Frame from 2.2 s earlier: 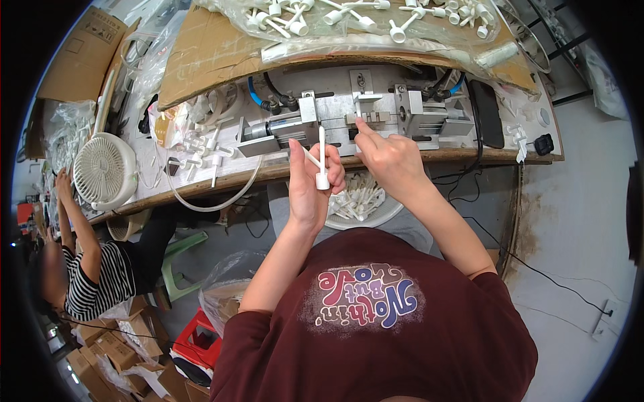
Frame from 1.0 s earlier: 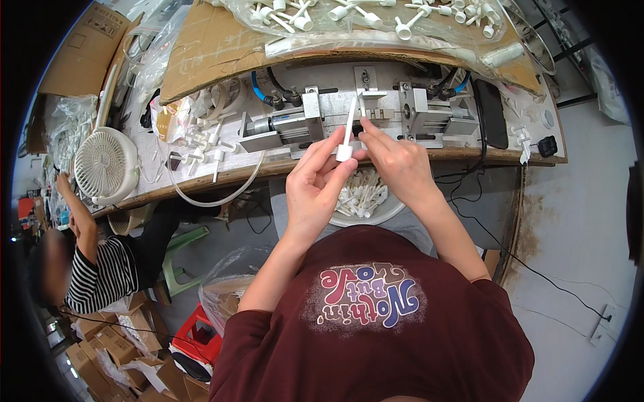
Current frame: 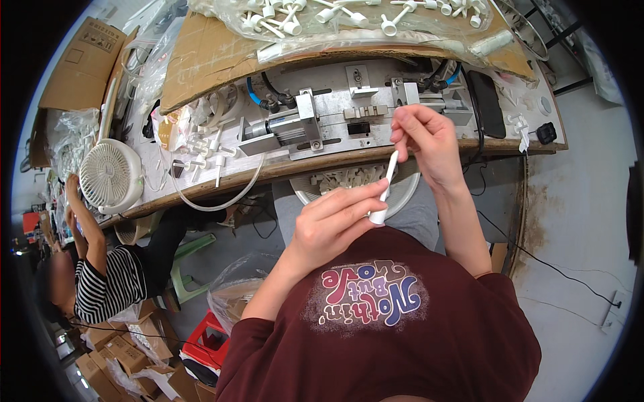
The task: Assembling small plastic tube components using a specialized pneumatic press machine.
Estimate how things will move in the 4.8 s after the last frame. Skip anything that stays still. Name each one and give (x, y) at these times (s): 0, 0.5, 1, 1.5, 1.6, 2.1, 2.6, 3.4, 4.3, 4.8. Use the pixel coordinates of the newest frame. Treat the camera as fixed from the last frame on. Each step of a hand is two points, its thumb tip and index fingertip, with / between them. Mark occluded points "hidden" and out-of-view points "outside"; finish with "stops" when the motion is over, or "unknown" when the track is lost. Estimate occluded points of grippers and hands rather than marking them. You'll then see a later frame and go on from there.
white plastic tube with cap: (387, 183) (389, 206) (387, 187) (380, 188) (378, 168) (356, 106) (355, 105) hidden hidden hidden
white plastic tube with cap: (395, 20) (395, 20) (395, 20) (395, 20) (395, 20) (395, 20) (395, 20) (359, 124) (356, 113) hidden
left hand: (373, 221)/(380, 203) (376, 235)/(381, 215) (375, 227)/(380, 205) (373, 218)/(376, 199) (372, 202)/(375, 179) (363, 148)/(364, 133) (362, 149)/(362, 135) (377, 215)/(372, 193) (373, 17)/outside (367, 17)/(367, 8)
right hand: (400, 111)/(388, 119) (411, 122)/(396, 127) (404, 137)/(384, 153) (386, 150)/(371, 158) (381, 142)/(368, 137) (392, 159)/(387, 152) (395, 53)/(402, 34) (375, 157)/(368, 142) (372, 152)/(365, 140) (377, 177)/(379, 157)

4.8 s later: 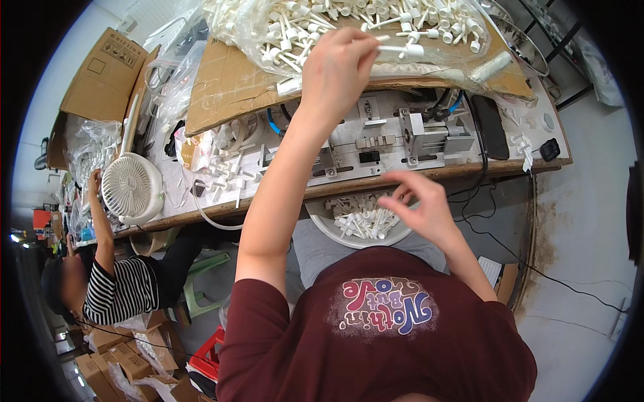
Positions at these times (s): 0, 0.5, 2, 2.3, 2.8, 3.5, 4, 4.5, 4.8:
white plastic tube with cap: (401, 49) (397, 165) (369, 142) (366, 137) (363, 172) hidden hidden hidden hidden
white plastic tube with cap: hidden (343, 121) (324, 168) (343, 163) (329, 182) (354, 192) (374, 173) (368, 142) (367, 136)
white plastic tube with cap: hidden hidden hidden hidden hidden hidden hidden (399, 30) (413, 17)
left hand: (375, 53)/(374, 44) (347, 153)/(343, 127) (340, 175)/(346, 157) (350, 191)/(342, 153) (337, 214)/(330, 194) (361, 221)/(356, 201) (379, 199)/(374, 183) (377, 183)/(375, 169) (374, 176)/(374, 161)
right hand: (386, 202)/(388, 184) (402, 197)/(404, 172) (379, 179)/(376, 168) (380, 172)/(378, 166) (288, 39)/(286, 21) (317, 50)/(301, 22) (384, 50)/(360, 24) (392, 52)/(408, 28) (411, 27)/(415, 18)

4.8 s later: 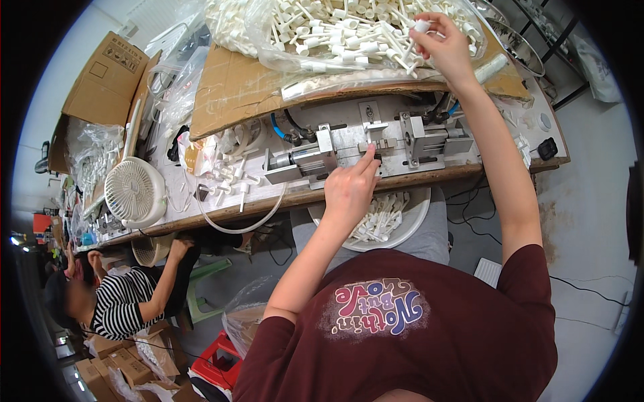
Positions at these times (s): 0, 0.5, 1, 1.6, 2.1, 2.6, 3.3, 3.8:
white plastic tube with cap: (369, 140) (369, 140) (376, 177) hidden hidden hidden hidden hidden
white plastic tube with cap: (413, 23) (433, 57) (382, 155) (369, 140) (371, 152) hidden hidden hidden
left hand: (376, 179)/(376, 164) (375, 180)/(376, 166) (379, 201)/(376, 184) (379, 217)/(374, 206) (374, 215)/(370, 210) (375, 221)/(373, 218) (374, 216)/(371, 212) (374, 216)/(376, 204)
right hand: (410, 33)/(414, 24) (444, 60)/(435, 46) (387, 185)/(388, 168) (375, 178)/(376, 168) (376, 173)/(375, 158) (407, 61)/(396, 33) (412, 41)/(419, 32) (424, 23)/(436, 15)

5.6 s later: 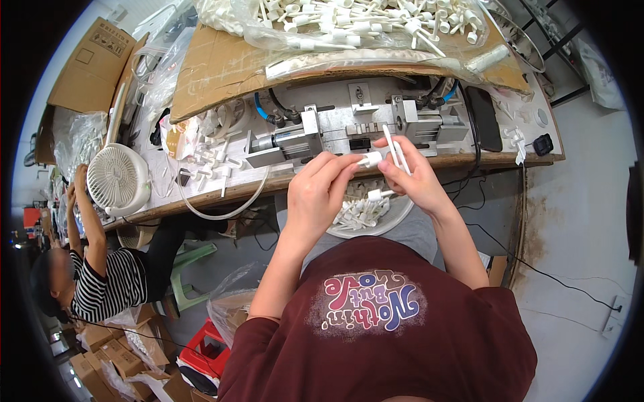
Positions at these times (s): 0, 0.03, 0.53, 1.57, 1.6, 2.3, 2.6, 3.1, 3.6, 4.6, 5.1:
white plastic tube with cap: (367, 160) (368, 164) (363, 169) (358, 127) (358, 126) (358, 119) (358, 120) (362, 162) hidden hidden hidden
white plastic tube with cap: (382, 194) (381, 197) (379, 192) (383, 184) (382, 183) (385, 183) (385, 185) (389, 201) (363, 155) (360, 136) hidden
white plastic tube with cap: (391, 147) (390, 149) (397, 144) (406, 147) (405, 146) (411, 146) (412, 148) (423, 155) (440, 152) (411, 167) (381, 153)
white plastic tube with cap: (402, 159) (403, 161) (410, 156) (416, 164) (416, 163) (422, 164) (423, 164) (436, 172) (449, 163) (420, 153) (398, 150)
left hand: (352, 168)/(357, 159) (353, 170)/(358, 162) (350, 168)/(351, 160) (362, 166)/(363, 151) (362, 165)/(363, 150) (361, 162)/(363, 148) (362, 162)/(363, 148) (387, 214)/(397, 192) (372, 188)/(367, 168) (396, 196)/(394, 175) (375, 181)/(379, 163)
right hand: (380, 162)/(375, 154) (381, 164)/(375, 157) (384, 159)/(374, 149) (397, 157)/(387, 153) (396, 157)/(386, 153) (403, 158)/(392, 154) (404, 160)/(392, 154) (422, 159)/(402, 160) (442, 145)/(420, 156) (414, 154)/(406, 177) (400, 153)/(385, 167)

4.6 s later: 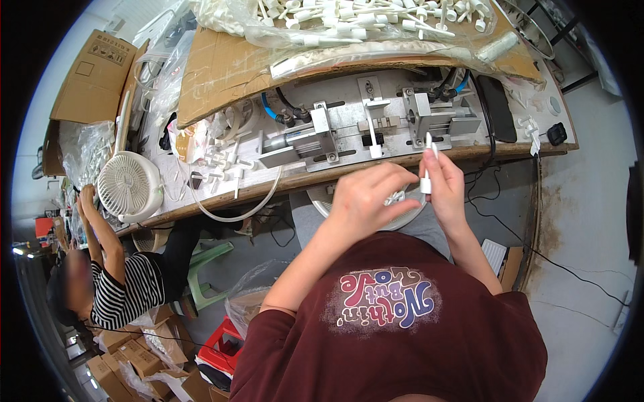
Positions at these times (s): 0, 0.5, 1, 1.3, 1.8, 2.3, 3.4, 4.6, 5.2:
white plastic tube with cap: (427, 167) (395, 154) (370, 118) (369, 118) (371, 129) hidden hidden hidden hidden
white plastic tube with cap: (435, 152) (412, 149) (427, 171) (420, 168) (418, 158) (370, 129) (375, 136) hidden hidden
left hand: (412, 197)/(409, 175) (390, 181)/(394, 164) (376, 161)/(378, 145) (377, 160)/(377, 146) (399, 188)/(401, 155) (381, 168)/(380, 151) (383, 176)/(380, 161) (381, 209)/(379, 186) (396, 176)/(391, 149)
right hand: (428, 153)/(421, 177) (414, 152)/(400, 167) (428, 152)/(414, 168) (420, 153)/(406, 156) (420, 141)/(422, 155) (415, 150)/(408, 152) (362, 30)/(351, 20) outside/(387, 4) (384, 160)/(384, 163)

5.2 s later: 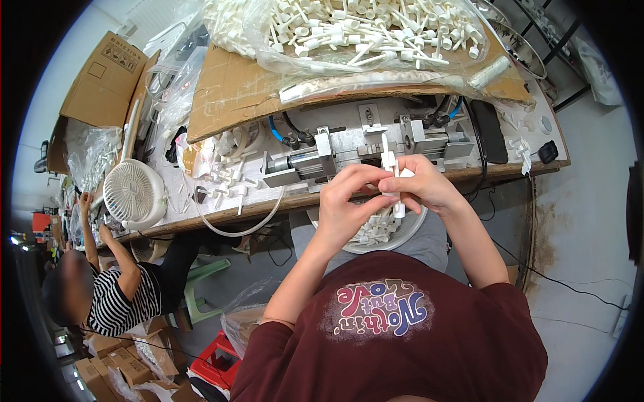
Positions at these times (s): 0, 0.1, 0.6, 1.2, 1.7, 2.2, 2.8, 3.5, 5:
white plastic tube with cap: (387, 155) (384, 155) (368, 145) (368, 151) hidden hidden hidden hidden hidden
white plastic tube with cap: hidden hidden (395, 175) (397, 182) (375, 171) (369, 144) (378, 172) hidden hidden
white plastic tube with cap: hidden hidden (421, 164) (419, 163) (447, 150) (436, 178) (392, 184) (371, 140) hidden
white plastic tube with cap: hidden hidden (427, 172) (429, 164) (430, 153) (411, 169) (412, 155) (425, 168) (367, 143)
left hand: (392, 197)/(387, 172) (388, 195)/(385, 175) (375, 183)/(376, 168) (398, 198)/(395, 171) (378, 197)/(379, 180) (375, 180)/(375, 170) (393, 212)/(389, 191) (375, 182)/(375, 170) (381, 234)/(360, 238)
right hand: (381, 182)/(381, 185) (384, 181)/(385, 185) (409, 170)/(407, 165) (422, 158)/(415, 165) (438, 151)/(435, 143) (416, 178)/(417, 170) (405, 180)/(407, 162) (405, 186)/(416, 170) (377, 181)/(377, 174)

